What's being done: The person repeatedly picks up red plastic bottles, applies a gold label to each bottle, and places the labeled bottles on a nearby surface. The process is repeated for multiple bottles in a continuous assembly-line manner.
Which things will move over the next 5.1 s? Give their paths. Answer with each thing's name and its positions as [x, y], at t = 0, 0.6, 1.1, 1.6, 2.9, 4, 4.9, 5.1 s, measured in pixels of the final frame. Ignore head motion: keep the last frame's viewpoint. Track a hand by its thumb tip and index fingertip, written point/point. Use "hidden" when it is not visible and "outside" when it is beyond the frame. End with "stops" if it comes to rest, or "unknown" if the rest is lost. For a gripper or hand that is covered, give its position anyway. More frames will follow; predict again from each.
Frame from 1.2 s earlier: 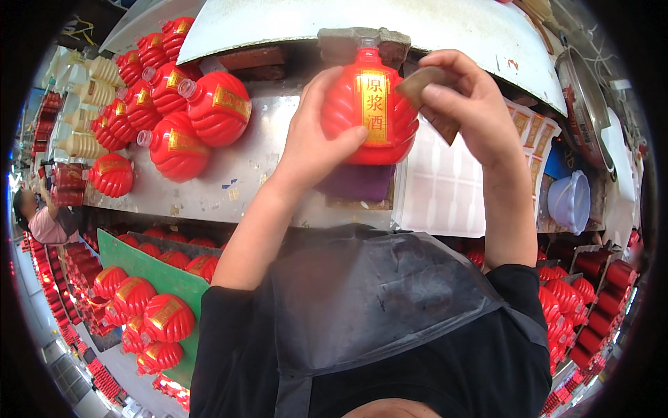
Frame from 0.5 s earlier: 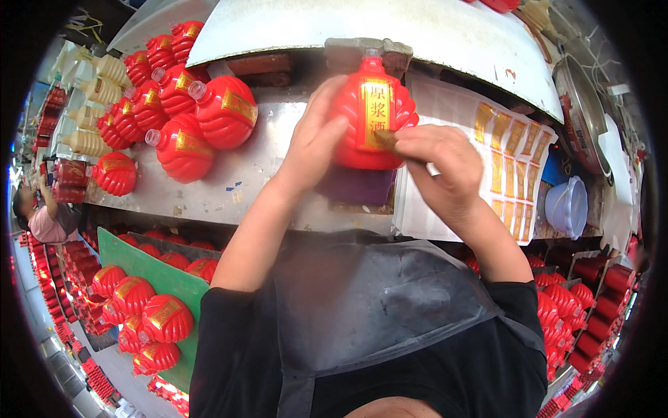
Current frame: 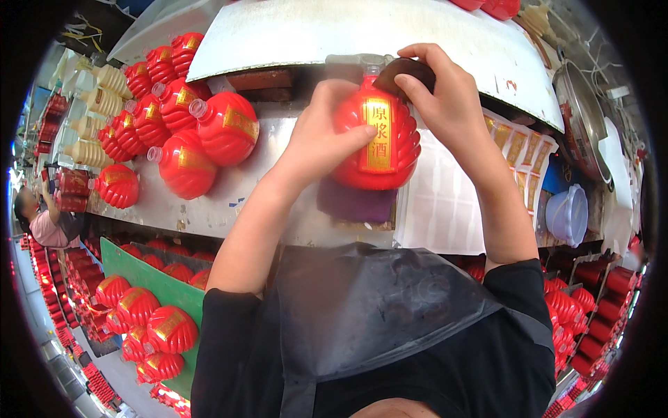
red plastic bottle with gold label: [374, 136] [378, 150] [379, 158] [378, 156] [361, 146] [345, 159] [154, 175] [154, 175]
brown flat scraper: [404, 76] [402, 114] [409, 110] [408, 104] [395, 144] hidden [512, 144] [511, 82]
left hand: [369, 129]/[349, 88] [384, 147]/[360, 67] [385, 129]/[370, 80] [388, 123]/[373, 75] [357, 79]/[359, 76] [316, 130]/[308, 122] [132, 172]/[126, 166] [122, 167]/[114, 162]
right hand: [399, 80]/[402, 60] [403, 104]/[401, 80] [410, 113]/[414, 83] [418, 109]/[421, 89] [404, 138]/[406, 114] [385, 141]/[375, 130] [502, 112]/[495, 101] [505, 42]/[513, 36]

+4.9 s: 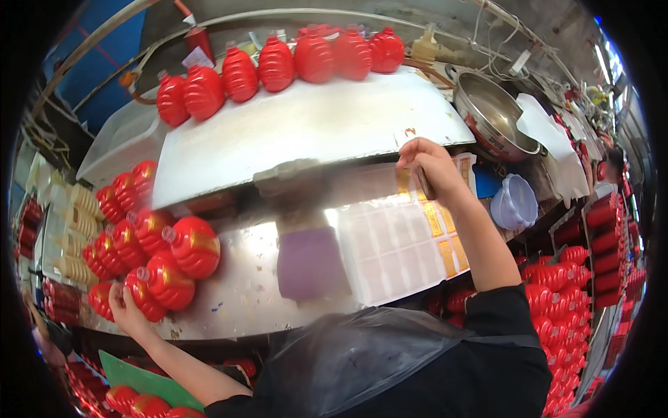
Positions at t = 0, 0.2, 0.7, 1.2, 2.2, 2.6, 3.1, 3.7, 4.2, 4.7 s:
brown flat scraper: [426, 183] [413, 129] [358, 58] [469, 83] hidden hidden [486, 171] [424, 231] hidden hidden
plain red plastic bottle: [352, 55] [352, 55] [351, 60] [426, 83] [492, 123] [506, 115] [417, 155] [300, 229] [301, 227] [306, 225]
gold label: [403, 180] [403, 180] [403, 180] [403, 180] [403, 180] [403, 180] [403, 180] [405, 184] [402, 244] [406, 275]
left hand: [121, 288]/[114, 283] [112, 284]/[104, 279] [139, 280]/[135, 271] [212, 231]/[210, 219] [245, 250]/[245, 239] [253, 259]/[251, 246] [330, 260]/[328, 224] [282, 225]/[272, 193] [293, 226]/[267, 199] [304, 233]/[272, 200]
right hand: [408, 161]/[400, 155] [395, 97]/[402, 86] [345, 36]/[353, 26] [455, 58]/[453, 65] [502, 123]/[505, 128] [527, 110]/[523, 116] [456, 124]/[459, 122] [412, 200]/[407, 190] [410, 284]/[405, 262] [414, 286]/[410, 284]

